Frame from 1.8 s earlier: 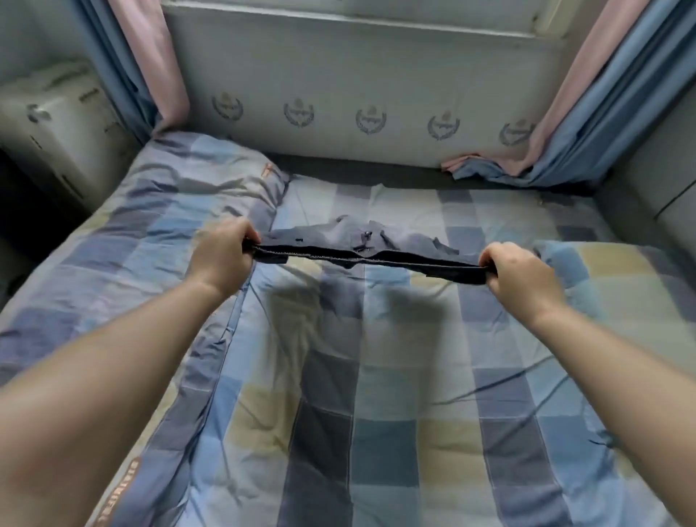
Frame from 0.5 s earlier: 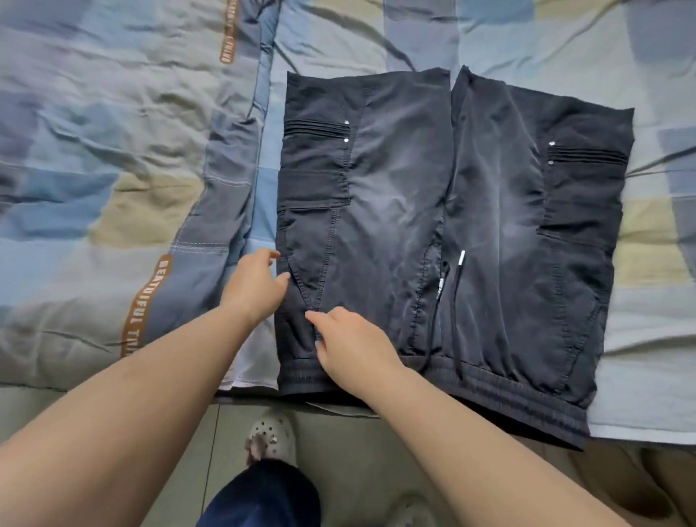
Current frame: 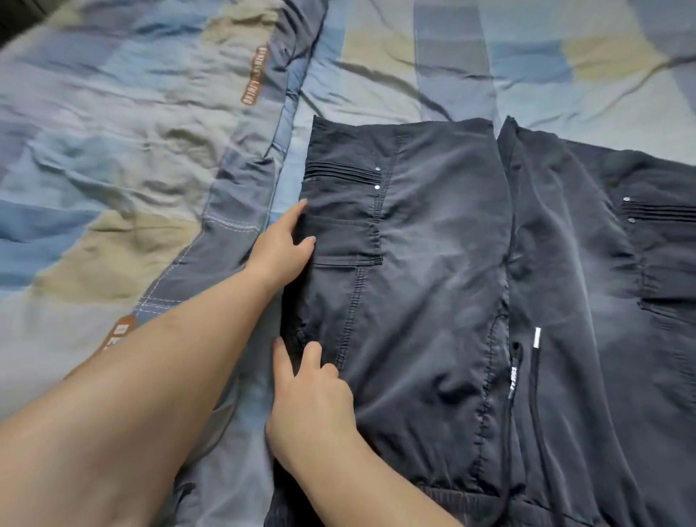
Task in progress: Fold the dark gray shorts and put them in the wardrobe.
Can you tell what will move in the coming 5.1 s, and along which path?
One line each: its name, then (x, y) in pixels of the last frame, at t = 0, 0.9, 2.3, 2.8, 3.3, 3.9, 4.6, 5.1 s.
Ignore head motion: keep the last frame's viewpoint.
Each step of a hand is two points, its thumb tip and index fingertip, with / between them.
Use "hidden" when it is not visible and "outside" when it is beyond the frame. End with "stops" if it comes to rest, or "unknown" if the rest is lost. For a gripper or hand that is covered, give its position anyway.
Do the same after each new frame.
dark gray cargo shorts: (500, 321) (621, 309) (605, 368) (616, 467) (564, 345) (544, 348) (542, 337) (547, 328)
left hand: (313, 236)/(304, 198) outside outside/(593, 502) outside (586, 205)/(574, 211) (592, 212)/(590, 178) (578, 283)/(571, 227) (526, 285)/(512, 217)
right hand: (285, 394)/(276, 330) outside outside outside outside outside (596, 292)/(622, 244) (690, 360)/outside

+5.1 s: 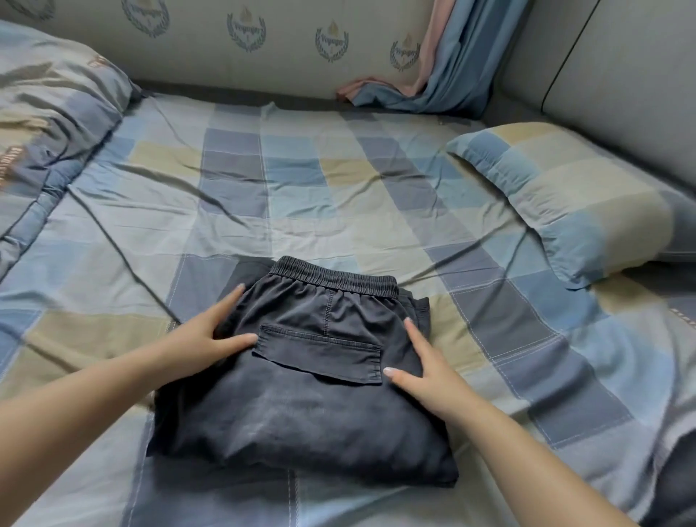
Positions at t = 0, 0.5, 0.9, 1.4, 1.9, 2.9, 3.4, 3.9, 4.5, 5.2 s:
dark gray cargo shorts: (310, 375) (317, 393) outside hidden hidden hidden hidden hidden hidden hidden
left hand: (258, 338)/(247, 283) (265, 355)/(274, 325) (175, 453)/(246, 363) unknown
right hand: (381, 371)/(403, 318) (393, 381)/(404, 340) outside/(607, 489) unknown

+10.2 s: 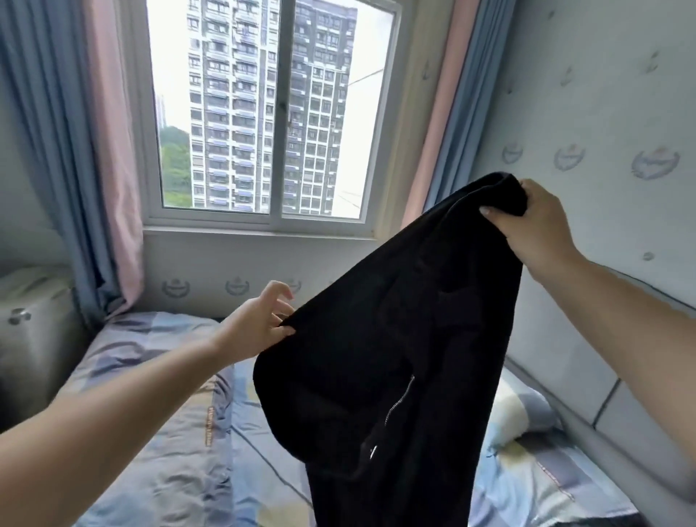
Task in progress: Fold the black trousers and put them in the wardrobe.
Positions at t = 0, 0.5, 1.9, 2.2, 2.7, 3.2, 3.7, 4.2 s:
black trousers: (402, 369) (403, 345) (395, 286) (413, 294) (520, 355) (384, 354) (326, 351) (318, 410)
left hand: (291, 332)/(289, 306) (267, 356)/(279, 320) (304, 182)/(290, 189) (296, 143)/(279, 152) outside (248, 176)/(232, 182) (276, 258)/(255, 241) (257, 373)/(247, 365)
right hand: (478, 205)/(491, 195) (472, 204)/(484, 195) (466, 197)/(469, 203) (512, 179)/(510, 185) outside (494, 194)/(496, 198) (369, 252)/(382, 247) (345, 364)/(348, 362)

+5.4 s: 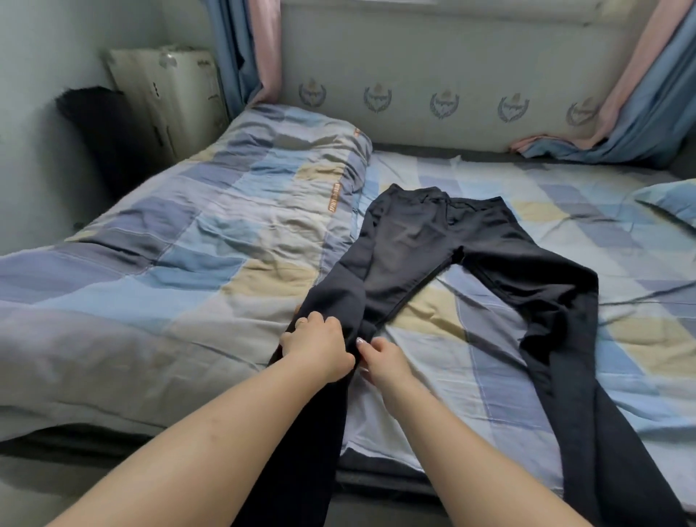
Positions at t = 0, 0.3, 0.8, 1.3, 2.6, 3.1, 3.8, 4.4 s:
black trousers: (451, 250) (467, 247) (461, 271) (462, 273) (542, 308) (529, 330) (427, 287) (456, 289)
left hand: (344, 349)/(328, 333) (292, 315)/(298, 317) (271, 365)/(276, 362) (313, 341)/(318, 318) (551, 483)/(569, 453) outside (262, 384)/(264, 337) (397, 433)/(419, 354)
right hand: (356, 340)/(370, 355) (431, 339)/(419, 346) (367, 444)/(353, 423) (422, 424)/(424, 423) outside outside (315, 319)/(282, 294) (379, 318)/(370, 318)

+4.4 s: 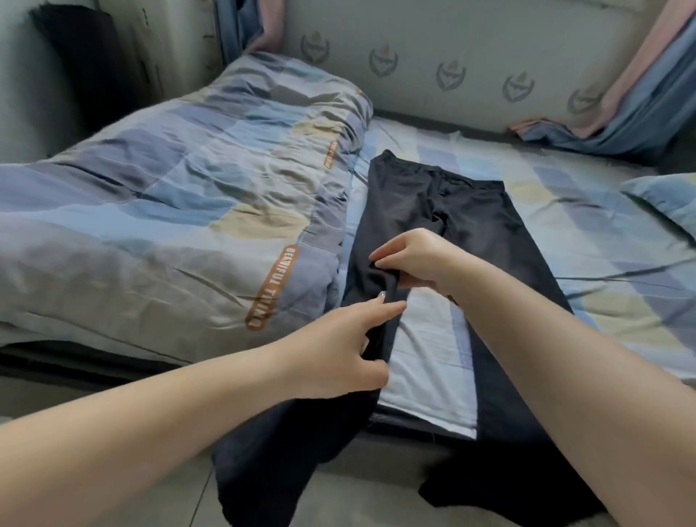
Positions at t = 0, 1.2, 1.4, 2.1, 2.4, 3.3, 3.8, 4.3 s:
black trousers: (457, 234) (551, 367) (549, 369) (536, 308) (536, 308) (539, 231) (531, 263) (534, 290)
left hand: (388, 357)/(415, 289) (490, 361)/(494, 336) (486, 358)/(490, 332) (524, 259)/(509, 240) (510, 217)/(496, 201) (535, 205)/(531, 190) (554, 244)/(543, 226) (477, 268)/(459, 242)
right hand: (376, 262)/(368, 262) (630, 437)/(605, 428) (624, 456)/(600, 445) (569, 332)/(562, 300) (523, 278)/(516, 255) (548, 275)/(554, 255) (550, 287)/(561, 267) (575, 329)/(571, 313)

